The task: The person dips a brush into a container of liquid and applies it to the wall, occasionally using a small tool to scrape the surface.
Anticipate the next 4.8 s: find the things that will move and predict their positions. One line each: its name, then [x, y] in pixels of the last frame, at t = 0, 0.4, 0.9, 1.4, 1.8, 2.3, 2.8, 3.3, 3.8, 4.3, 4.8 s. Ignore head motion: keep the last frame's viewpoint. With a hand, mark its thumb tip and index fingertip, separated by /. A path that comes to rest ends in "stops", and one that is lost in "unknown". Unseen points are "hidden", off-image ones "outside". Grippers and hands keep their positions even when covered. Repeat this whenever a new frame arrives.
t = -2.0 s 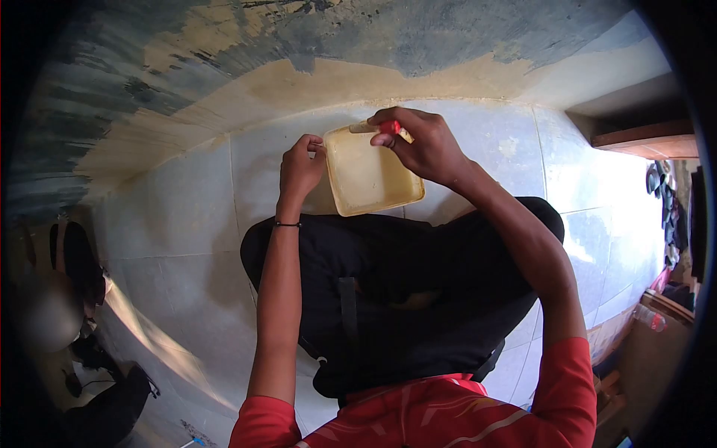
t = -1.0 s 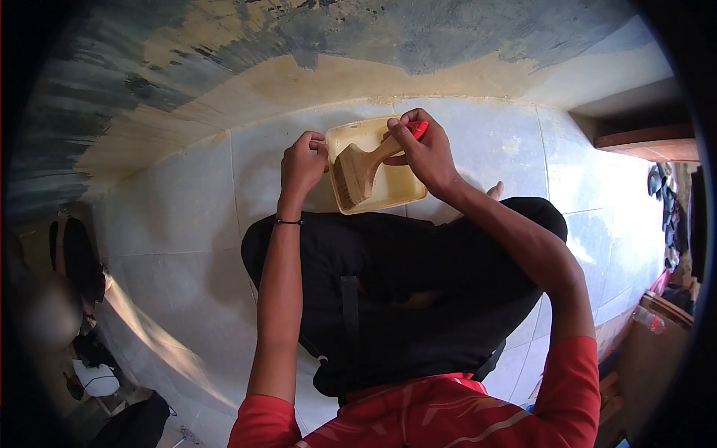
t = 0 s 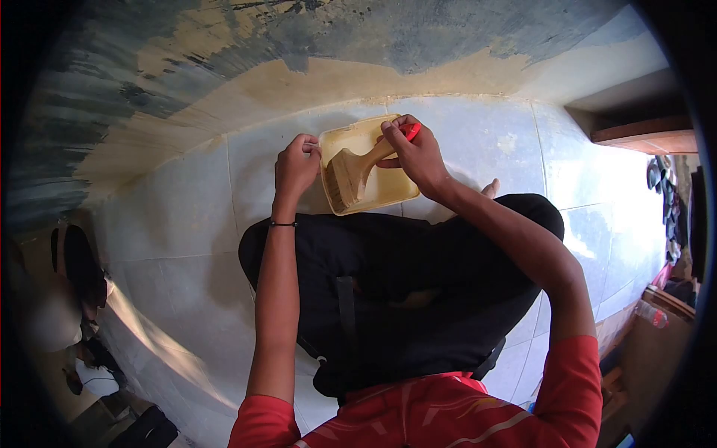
wide wooden paintbrush with red handle tip: [362, 166] [363, 164] [400, 137] [376, 113] [368, 129] [413, 121] [440, 99] [472, 73] [504, 44] [415, 110] [343, 145]
left hand: [317, 148]/[315, 143] [318, 148]/[314, 142] [318, 146]/[315, 142] [313, 142]/[312, 144] [312, 152]/[310, 151] [321, 153]/[313, 149] [323, 159]/[315, 154] [325, 158]/[316, 153] [328, 159]/[319, 153] [341, 157]/[335, 152] [366, 167]/[377, 175]
right hand: [384, 121]/[386, 135] [384, 119]/[386, 133] [440, 65]/[434, 86] [445, 128]/[429, 123] [405, 169]/[389, 153] [422, 145]/[418, 147] [447, 113]/[442, 118] [484, 102]/[468, 100] [512, 94]/[489, 82] [422, 137]/[411, 139] [366, 199]/[358, 186]

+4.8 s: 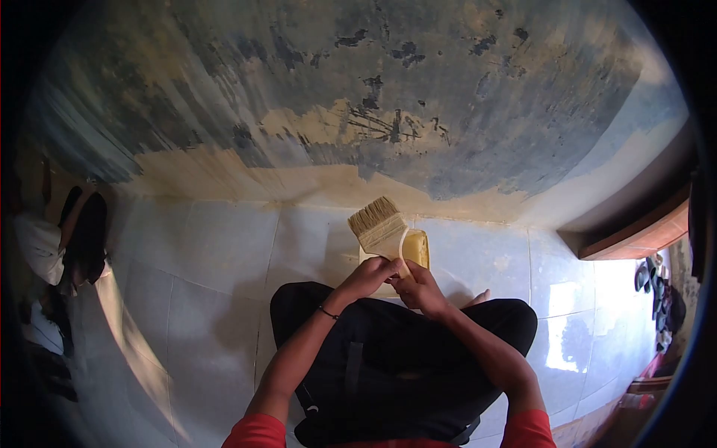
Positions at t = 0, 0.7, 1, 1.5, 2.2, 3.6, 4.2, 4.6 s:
wide wooden paintbrush with red handle tip: [387, 241] [376, 254] [377, 254] [423, 248] [411, 243] [242, 156] [129, 19] [187, 38]
left hand: [399, 259]/[402, 268] [352, 227]/[354, 228] [354, 229]/[357, 234] [372, 247]/[372, 248] [362, 232]/[380, 244] [235, 157]/[237, 171] outside [181, 49]/[204, 77]
right hand: [394, 280]/[390, 271] [390, 289]/[385, 278] [393, 285]/[388, 280] [434, 271]/[443, 269] [420, 269]/[427, 273] [400, 302]/[401, 285] stops

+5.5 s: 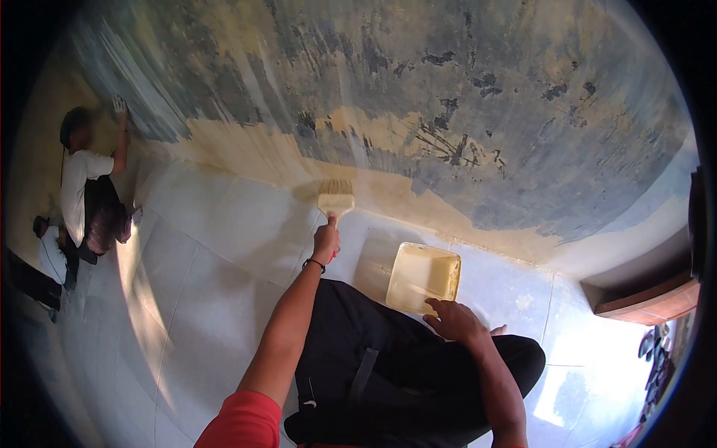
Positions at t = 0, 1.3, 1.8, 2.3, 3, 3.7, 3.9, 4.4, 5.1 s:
wide wooden paintbrush with red handle tip: [335, 206] [325, 89] [357, 86] [373, 201] [376, 221] [376, 230] [376, 232] [377, 233] [378, 226]
left hand: [331, 209]/[335, 234] [310, 103]/[310, 143] [351, 96]/[361, 130] [371, 208]/[372, 233] [374, 226]/[369, 249] [375, 231]/[370, 253] [374, 232]/[369, 254] [375, 234]/[369, 256] [377, 228]/[373, 251]

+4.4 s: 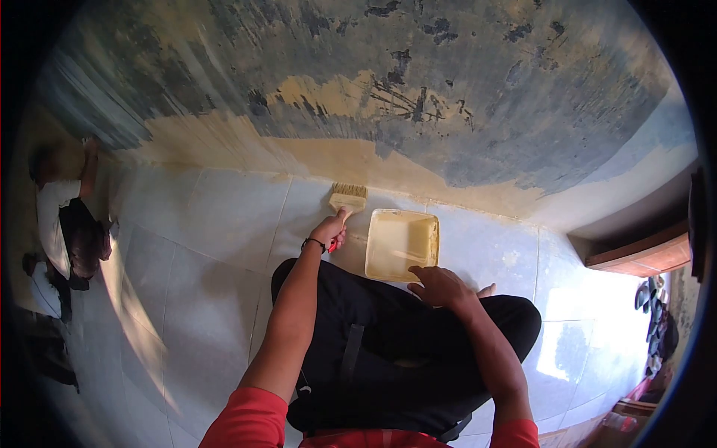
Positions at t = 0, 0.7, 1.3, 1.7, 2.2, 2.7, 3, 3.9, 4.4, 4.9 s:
wide wooden paintbrush with red handle tip: [347, 204] [347, 196] [342, 170] [333, 158] [354, 172] [359, 187] [361, 194] [365, 191] [367, 166] [374, 182]
left hand: [346, 205]/[343, 228] [346, 198]/[345, 223] [338, 180]/[343, 208] [328, 170]/[338, 197] [350, 181]/[351, 210] [356, 194]/[352, 222] [358, 200]/[351, 225] [359, 196]/[354, 222] [363, 181]/[361, 210] [370, 191]/[363, 219]

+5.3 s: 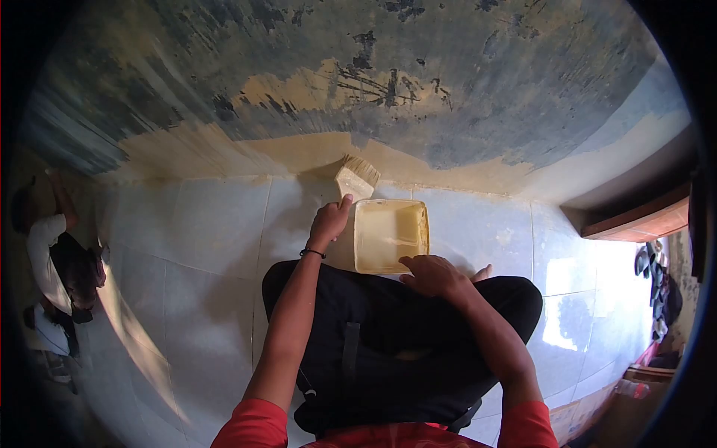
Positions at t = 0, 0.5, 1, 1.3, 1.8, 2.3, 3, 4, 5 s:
wide wooden paintbrush with red handle tip: [354, 185] [353, 189] [338, 195] [332, 194] [311, 191] [287, 188] [254, 179] [262, 170] [287, 189]
left hand: [350, 195]/[342, 221] [348, 202]/[338, 224] [334, 199]/[331, 225] [327, 197]/[329, 221] [304, 195]/[303, 216] [283, 190]/[290, 211] [254, 184]/[271, 200] [258, 180]/[278, 193] [286, 192]/[294, 215]

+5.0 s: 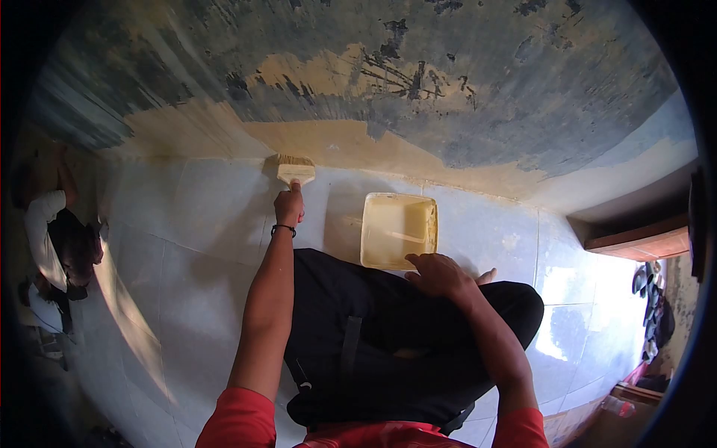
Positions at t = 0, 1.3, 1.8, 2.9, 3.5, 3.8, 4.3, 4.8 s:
wide wooden paintbrush with red handle tip: [296, 175] [344, 157] [341, 149] [344, 183] [341, 164] [320, 154] [314, 164] [264, 220]
square cream plastic paint container: [399, 231] [399, 231] [399, 231] [399, 231] [399, 231] [399, 231] [400, 230] [368, 222]
left hand: [294, 178]/[301, 202] [339, 172]/[331, 194] [338, 165]/[332, 187] [342, 188]/[337, 213] [336, 175]/[337, 202] [315, 168]/[322, 195] [309, 181]/[323, 208] [266, 246]/[285, 266]

